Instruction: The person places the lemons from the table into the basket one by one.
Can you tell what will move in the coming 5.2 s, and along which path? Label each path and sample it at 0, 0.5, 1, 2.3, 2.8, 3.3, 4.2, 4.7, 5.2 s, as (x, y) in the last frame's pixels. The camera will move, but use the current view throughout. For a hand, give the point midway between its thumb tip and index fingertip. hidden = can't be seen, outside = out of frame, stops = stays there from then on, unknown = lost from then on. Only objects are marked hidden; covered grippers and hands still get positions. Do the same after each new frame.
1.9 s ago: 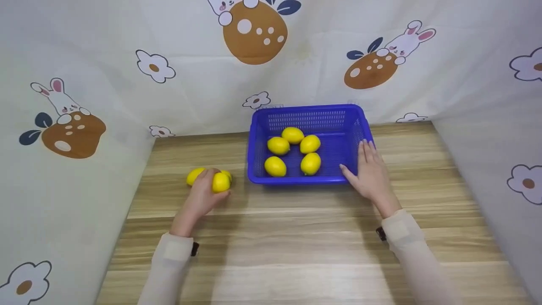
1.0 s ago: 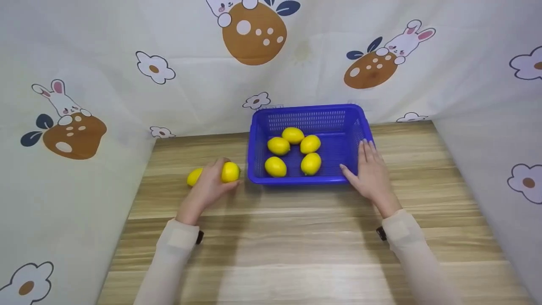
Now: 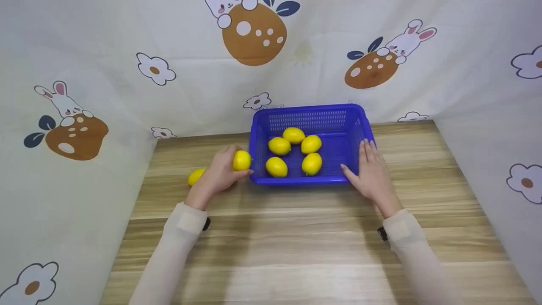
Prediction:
yellow lemon: (241, 160) (248, 156) (252, 152) (270, 142) (278, 139) (284, 136) (325, 171) stops
left hand: (245, 164) (249, 158) (255, 157) (272, 147) (279, 142) (285, 137) (288, 141) (285, 141) (280, 144)

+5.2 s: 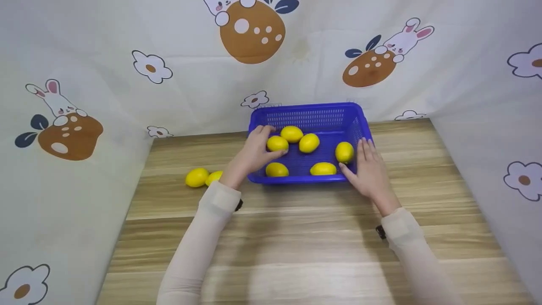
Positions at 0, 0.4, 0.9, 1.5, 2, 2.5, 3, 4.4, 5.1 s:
left hand: (278, 143) (272, 144) (262, 146) (242, 148) (233, 156) (228, 166) (224, 171) (221, 176) (223, 176)

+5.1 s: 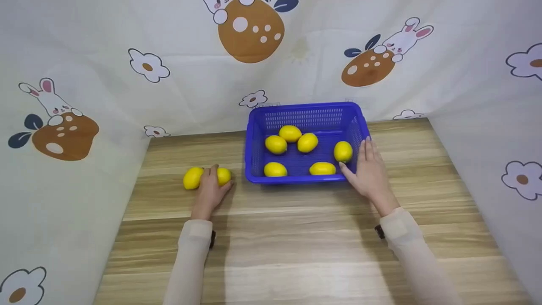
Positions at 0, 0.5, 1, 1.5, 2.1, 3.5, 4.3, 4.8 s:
yellow lemon: (221, 176) (221, 176) (222, 177) (221, 176) (220, 173) (219, 157) (226, 149) (232, 142)
left hand: (221, 176) (223, 177) (223, 177) (222, 177) (221, 173) (220, 157) (226, 149) (233, 143)

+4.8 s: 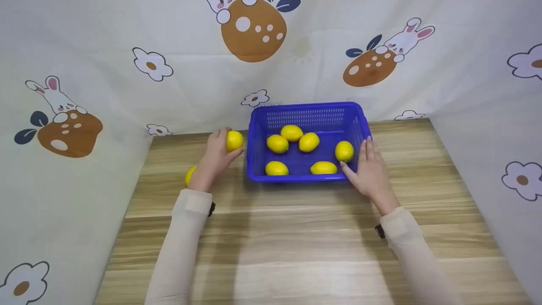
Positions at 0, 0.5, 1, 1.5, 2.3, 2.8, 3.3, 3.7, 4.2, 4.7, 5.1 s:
yellow lemon: (234, 141) (243, 136) (253, 135) (260, 135) (274, 131) (285, 129) (291, 128) (294, 130) (308, 156) stops
left hand: (234, 141) (243, 136) (252, 136) (259, 135) (271, 128) (280, 128) (286, 126) (291, 128) (295, 128) (291, 129) (285, 134)

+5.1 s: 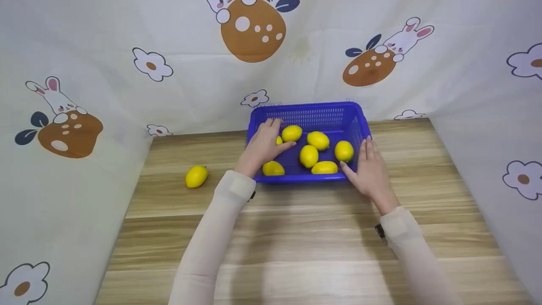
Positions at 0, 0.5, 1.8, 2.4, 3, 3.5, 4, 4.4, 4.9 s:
left hand: (285, 133) (281, 139) (254, 150) (239, 156) (222, 162) (211, 166) (201, 169) (197, 171) (196, 169)

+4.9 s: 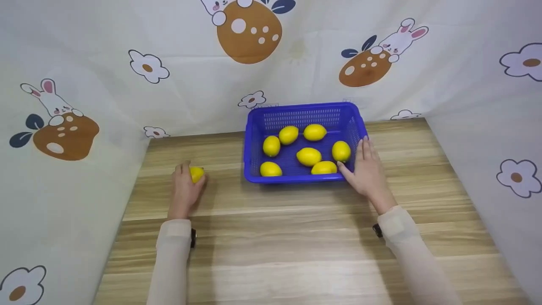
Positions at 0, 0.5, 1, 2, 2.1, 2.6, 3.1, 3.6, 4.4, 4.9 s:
yellow lemon: (194, 175) (194, 174) (195, 175) (196, 175) (196, 175) (197, 170) (198, 166) (200, 160) (208, 146) (217, 139)
left hand: (193, 171) (193, 169) (194, 171) (194, 174) (194, 174) (196, 170) (199, 166) (201, 160) (209, 146) (218, 139)

